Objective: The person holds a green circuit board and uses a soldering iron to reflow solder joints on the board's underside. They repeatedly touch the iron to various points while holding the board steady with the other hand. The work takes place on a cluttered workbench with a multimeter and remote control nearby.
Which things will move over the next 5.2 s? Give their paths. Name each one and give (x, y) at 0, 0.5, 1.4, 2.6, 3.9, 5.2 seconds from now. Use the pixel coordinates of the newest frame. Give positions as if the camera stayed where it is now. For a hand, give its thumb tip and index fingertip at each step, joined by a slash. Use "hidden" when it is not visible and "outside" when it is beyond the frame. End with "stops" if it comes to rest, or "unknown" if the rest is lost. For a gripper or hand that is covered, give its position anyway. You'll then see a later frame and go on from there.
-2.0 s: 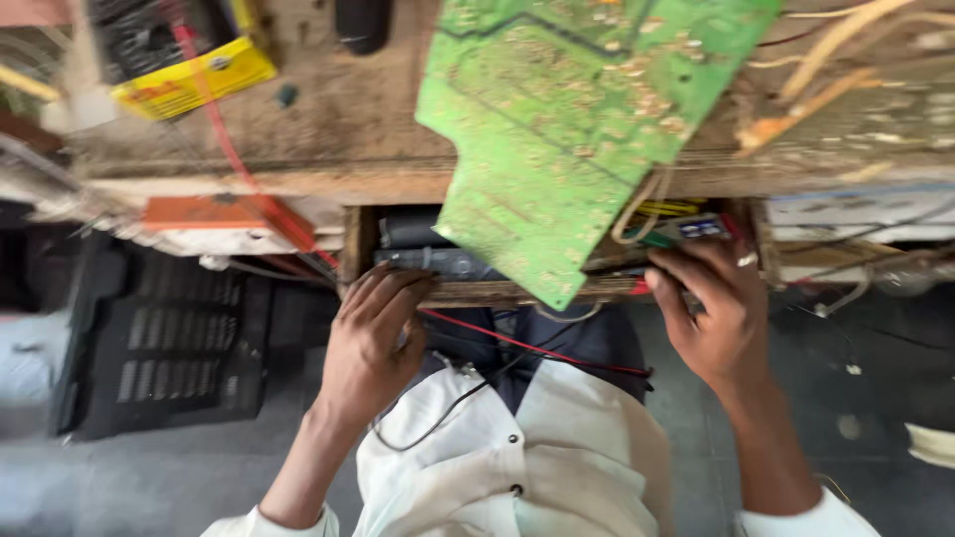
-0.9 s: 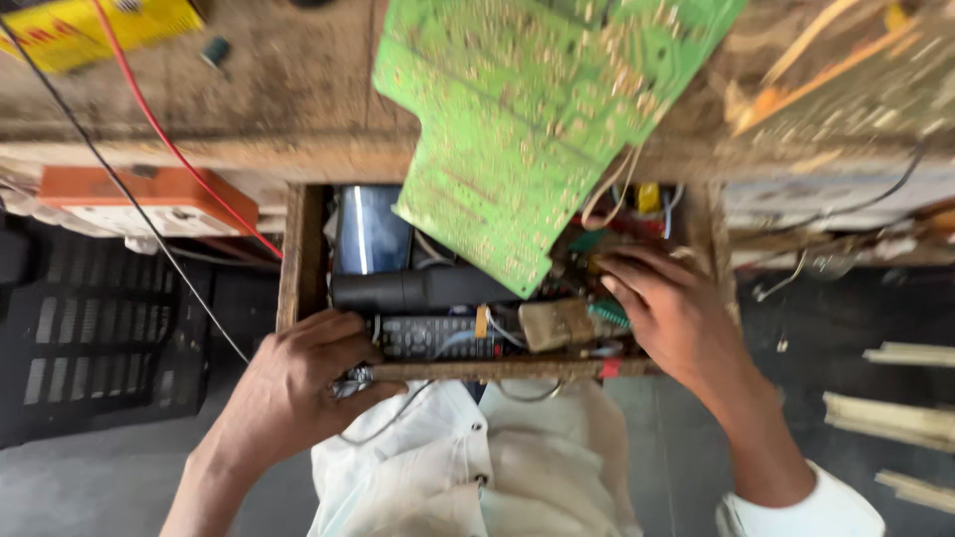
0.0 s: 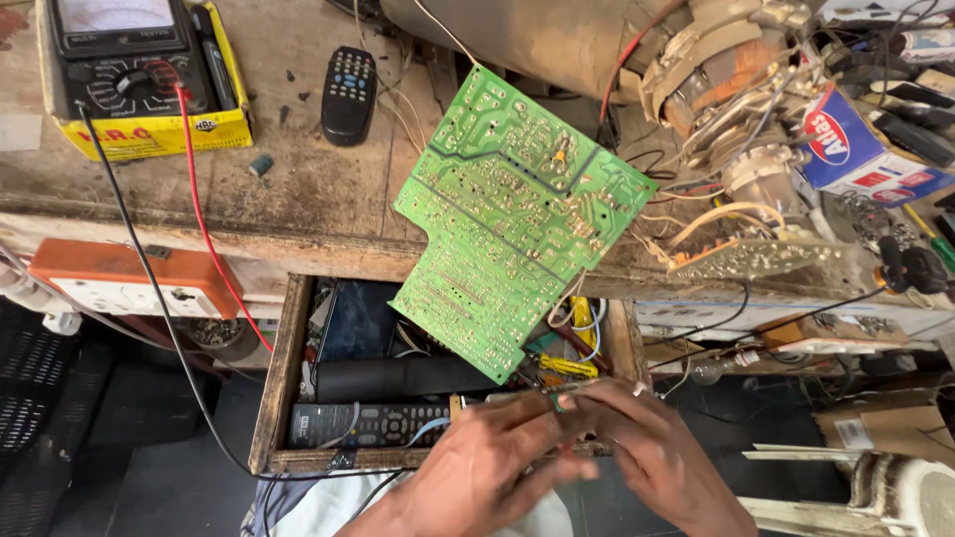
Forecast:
red toothbrush: hidden (651, 387) (605, 294) (303, 319) (391, 348) (453, 319)
black-handled soldering iron: hidden hidden hidden (907, 271) (877, 232) (819, 373)
left hand: (579, 471)/(577, 426) (528, 397)/(521, 339) (525, 367)/(554, 313) (319, 333)/(352, 331) (392, 352)/(392, 313) (446, 346)/(463, 309)
right hand: (614, 435)/(581, 401) (707, 411)/(705, 386) (642, 324)/(643, 316) (918, 303)/(948, 265) (951, 241)/(929, 237) (926, 422)/(875, 391)

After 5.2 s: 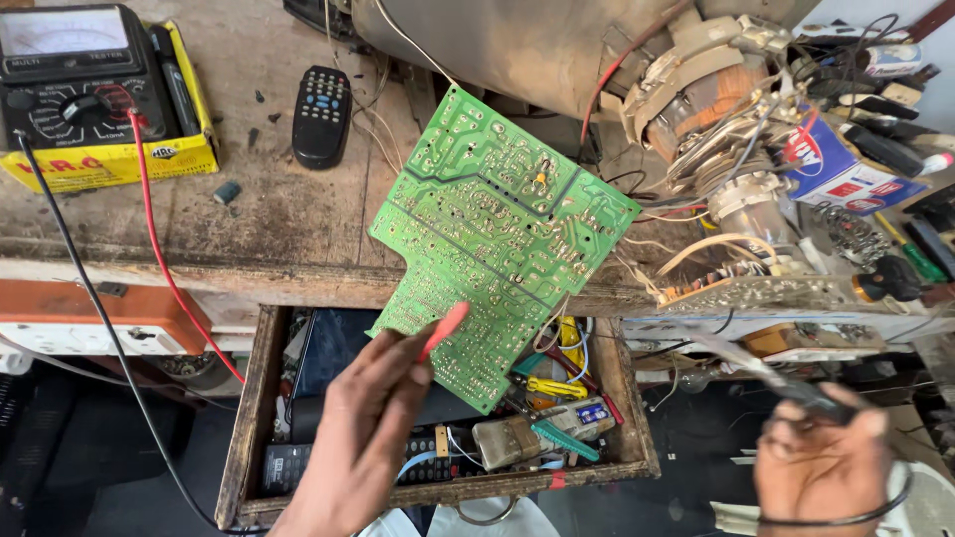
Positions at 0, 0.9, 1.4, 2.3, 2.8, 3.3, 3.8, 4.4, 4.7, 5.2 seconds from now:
red toothbrush: (424, 349) (472, 390) (471, 391) (471, 389) (469, 392) (470, 389) (473, 388) (471, 383) (461, 356) (484, 244)
black-handled soldering iron: (783, 385) (658, 353) (653, 357) (641, 359) (640, 356) (641, 353) (647, 353) (649, 351) (650, 350) (661, 355)
left hand: (417, 379)/(434, 338) (449, 427)/(472, 366) (448, 426)/(473, 366) (448, 429)/(471, 367) (447, 427)/(470, 366) (451, 422)/(472, 365) (453, 423)/(473, 367) (445, 425)/(473, 361) (447, 381)/(467, 335) (470, 260)/(480, 238)
right hand: (883, 430)/(835, 401) (694, 391)/(699, 372) (657, 382)/(680, 359) (653, 381)/(669, 364) (657, 379)/(664, 362) (656, 375)/(665, 360) (664, 377)/(671, 362) (669, 374)/(666, 367) (667, 373)/(667, 361) (687, 377)/(682, 363)

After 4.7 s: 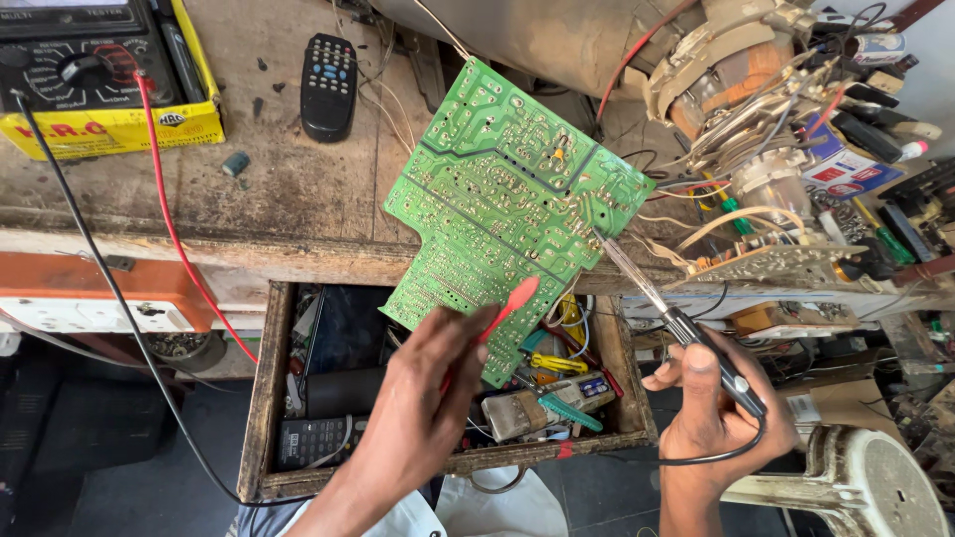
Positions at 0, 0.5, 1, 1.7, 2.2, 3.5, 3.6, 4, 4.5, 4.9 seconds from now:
red toothbrush: (489, 328) (522, 213) (566, 227) (561, 255) (478, 199) (476, 229) (474, 231) (475, 229) (470, 232) (499, 242)
black-handled soldering iron: (677, 321) (687, 325) (687, 328) (759, 346) (716, 320) (733, 348) (710, 331) (702, 320) (690, 308) (699, 308)
left hand: (476, 353)/(496, 307) (509, 229)/(517, 207) (550, 241)/(545, 235) (540, 267)/(537, 267) (467, 223)/(459, 218) (463, 249)/(455, 244) (462, 249)/(454, 243) (462, 248)/(452, 246) (461, 249)/(449, 248) (485, 257)/(477, 251)
right hand: (698, 343)/(691, 331) (715, 346)/(704, 333) (712, 350)/(702, 341) (801, 371)/(774, 369) (742, 337)/(728, 337) (780, 376)/(782, 364) (747, 358)/(759, 349) (729, 344)/(744, 330) (710, 329)/(737, 316) (718, 329)/(745, 312)

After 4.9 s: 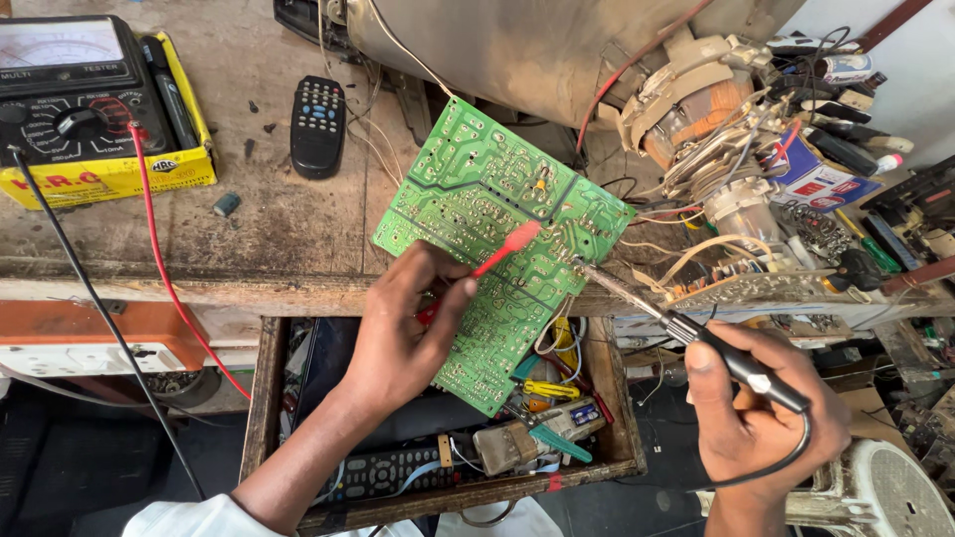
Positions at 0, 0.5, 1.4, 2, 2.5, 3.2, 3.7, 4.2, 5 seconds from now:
red toothbrush: (482, 270) (541, 251) (498, 243) (524, 252) (540, 260) (514, 253) (547, 270) (451, 252) (450, 254)
black-handled soldering iron: (680, 327) (679, 326) (689, 337) (676, 337) (672, 342) (674, 336) (693, 345) (685, 323) (679, 320)
left hand: (470, 286)/(461, 280) (523, 267)/(517, 265) (483, 256)/(473, 258) (510, 269)/(498, 268) (530, 275)/(523, 266) (495, 270)/(484, 267) (535, 282)/(528, 276) (439, 270)/(428, 269) (436, 272)/(425, 272)
right hand: (700, 347)/(726, 329) (697, 345)/(722, 331) (715, 354)/(733, 340) (693, 359)/(725, 343) (689, 360)/(717, 351) (694, 361)/(719, 346) (716, 361)/(737, 350) (719, 340)/(712, 337) (713, 328)/(693, 334)

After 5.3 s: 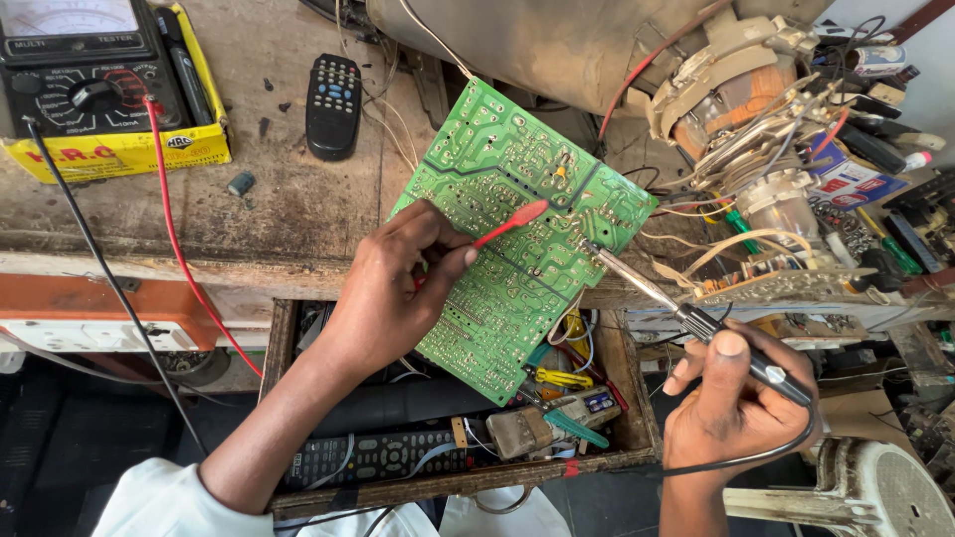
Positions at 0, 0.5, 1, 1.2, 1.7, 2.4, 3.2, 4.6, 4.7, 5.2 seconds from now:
red toothbrush: (485, 239) (527, 233) (529, 233) (528, 238) (527, 235) (530, 233) (554, 236) (512, 218) (511, 221) (544, 234)
left hand: (469, 256)/(459, 253) (514, 246)/(500, 242) (516, 249)/(502, 245) (516, 253)/(503, 248) (514, 251)/(500, 247) (516, 248)/(504, 246) (539, 250)/(529, 245) (492, 232)/(482, 227) (493, 234)/(483, 229) (528, 246)/(516, 242)
right hand: (734, 333)/(722, 332) (733, 335)/(720, 331) (733, 331)/(712, 331) (732, 329)/(711, 329) (733, 330)/(715, 328) (725, 343)/(724, 335) (713, 346)/(720, 335) (717, 343)/(719, 332) (715, 343)/(717, 331) (723, 346)/(724, 334)

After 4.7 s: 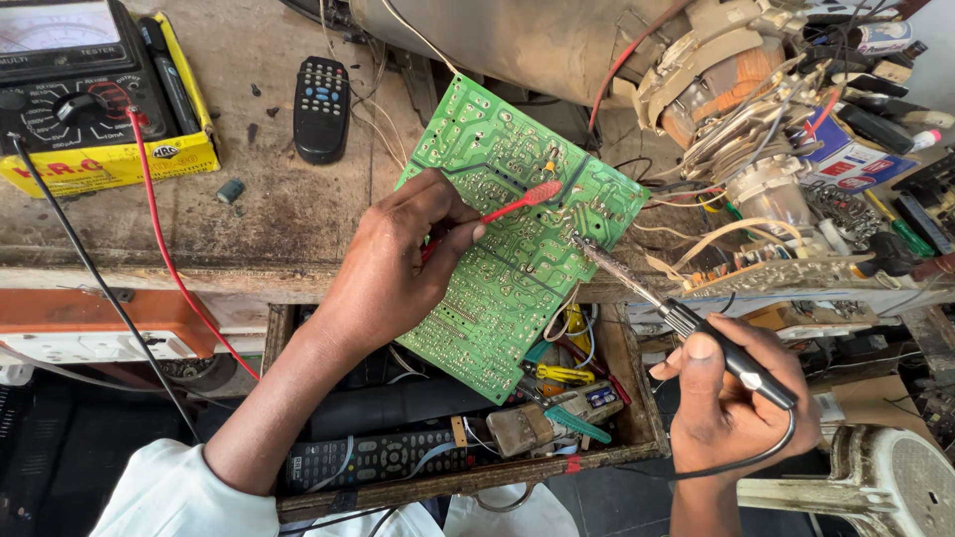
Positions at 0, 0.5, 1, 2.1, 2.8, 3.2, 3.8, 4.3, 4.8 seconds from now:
red toothbrush: (494, 216) (528, 229) (531, 235) (528, 246) (482, 206) (485, 210) (492, 212) (511, 232) (515, 236)
black-handled soldering iron: (679, 316) (685, 316) (688, 314) (730, 329) (687, 311) (682, 309) (703, 311) (685, 309) (681, 309)
left hand: (476, 230)/(466, 225) (512, 241)/(500, 238) (511, 250)/(503, 246) (510, 248)/(498, 247) (468, 223)/(455, 224) (472, 227)/(459, 229) (476, 233)/(464, 233) (500, 247)/(487, 247) (503, 255)/(489, 251)
right hand: (705, 334)/(709, 322) (713, 336)/(717, 325) (720, 332)/(720, 320) (772, 357)/(769, 342) (717, 329)/(711, 320) (714, 327)/(713, 318) (740, 333)/(733, 322) (717, 326)/(715, 317) (706, 324)/(714, 311)

